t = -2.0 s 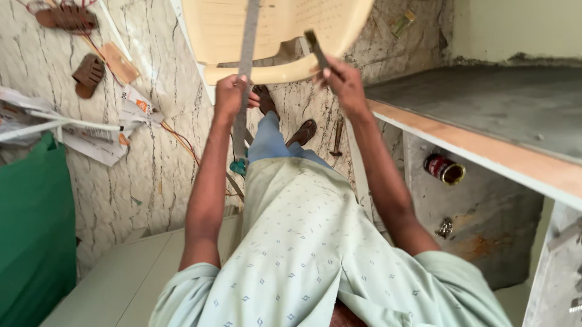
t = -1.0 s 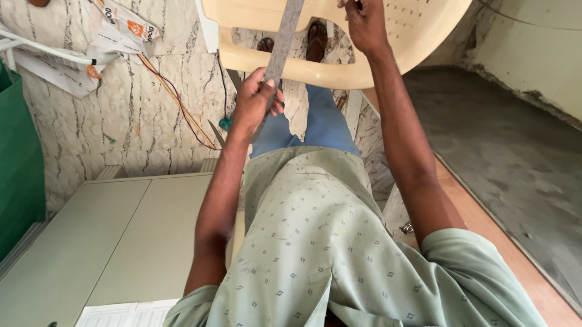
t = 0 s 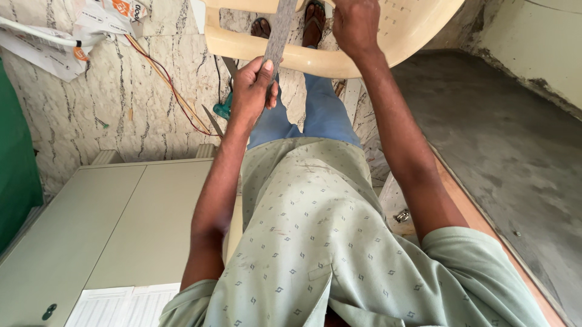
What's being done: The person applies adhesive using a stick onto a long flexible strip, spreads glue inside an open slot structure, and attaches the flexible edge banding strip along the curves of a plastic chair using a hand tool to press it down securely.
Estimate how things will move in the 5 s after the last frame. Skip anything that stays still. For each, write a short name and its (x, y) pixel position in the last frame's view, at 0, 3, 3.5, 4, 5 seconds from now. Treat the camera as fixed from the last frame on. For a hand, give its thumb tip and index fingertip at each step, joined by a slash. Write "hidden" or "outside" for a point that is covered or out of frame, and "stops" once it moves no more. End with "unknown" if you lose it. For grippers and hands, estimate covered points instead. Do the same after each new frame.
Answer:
long grey flexible edge banding strip: (276, 44) (282, 31) (284, 29) (287, 28) (295, 25)
left hand: (271, 61)/(284, 60) (281, 43)/(292, 46) (281, 42)/(293, 45) (284, 42)/(295, 43) (290, 36)/(301, 38)

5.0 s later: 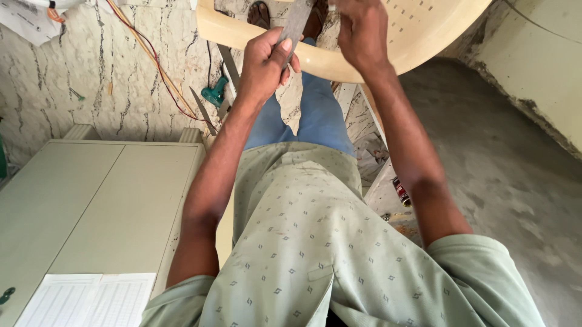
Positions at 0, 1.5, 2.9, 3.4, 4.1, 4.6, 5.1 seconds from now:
long grey flexible edge banding strip: (295, 25) (298, 24) (309, 14) (306, 3) (288, 22) (293, 23) (294, 24)
short flat glue spreader stick: hidden (319, 22) (343, 19) (323, 34) (322, 2) (310, 33) (311, 24)
left hand: (289, 36)/(301, 40) (297, 40)/(304, 47) (298, 26)/(303, 36) (298, 24)/(293, 32) (283, 42)/(287, 51) (284, 39)/(293, 49) (289, 40)/(299, 53)
right hand: (345, 14)/(332, 4) (333, 33)/(330, 27) (346, 26)/(340, 12) (326, 36)/(318, 21) (344, 30)/(332, 6) (338, 46)/(321, 29) (335, 43)/(315, 23)

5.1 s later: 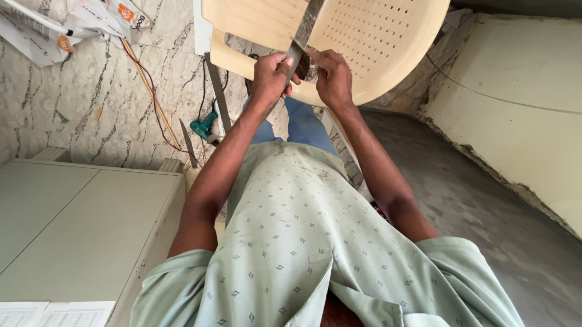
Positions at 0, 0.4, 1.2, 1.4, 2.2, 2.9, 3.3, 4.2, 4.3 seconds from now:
short flat glue spreader stick: (307, 53) (311, 20) (320, 47) (323, 48) (325, 62) (310, 59) (329, 24) (293, 92) (292, 92)
left hand: (292, 60)/(298, 71) (297, 56)/(301, 67) (300, 64)/(301, 77) (292, 67)/(294, 81) (291, 64)/(294, 75) (289, 63)/(295, 71) (293, 60)/(298, 68) (300, 37)/(294, 51) (300, 36)/(287, 53)
right hand: (324, 69)/(311, 52) (329, 34)/(318, 23) (335, 63)/(324, 47) (341, 61)/(329, 46) (338, 77)/(330, 61) (327, 71)/(316, 59) (342, 36)/(332, 25) (295, 92)/(289, 82) (293, 92)/(287, 83)

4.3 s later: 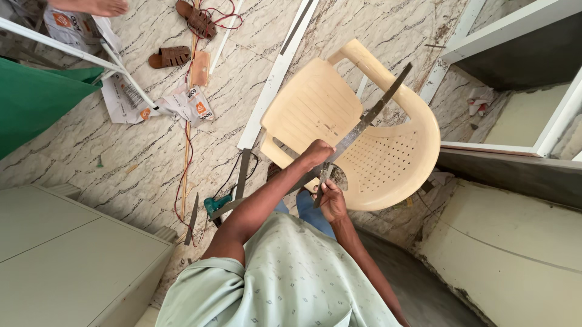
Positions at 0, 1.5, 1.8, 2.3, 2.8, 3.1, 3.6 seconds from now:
long grey flexible edge banding strip: (337, 152) (307, 159) (302, 158) (297, 154) (298, 148) (303, 153) (301, 159)
short flat glue spreader stick: (322, 183) (351, 191) (361, 220) (343, 271) outside outside hidden
left hand: (336, 149)/(324, 156) (298, 165)/(296, 175) (294, 163)/(293, 173) (290, 160)/(287, 168) (285, 156)/(287, 162) (294, 157)/(292, 164) (292, 164)/(288, 171)
right hand: (323, 184)/(319, 176) (349, 196)/(349, 184) (359, 223)/(362, 212) (342, 276)/(350, 267) outside outside unknown

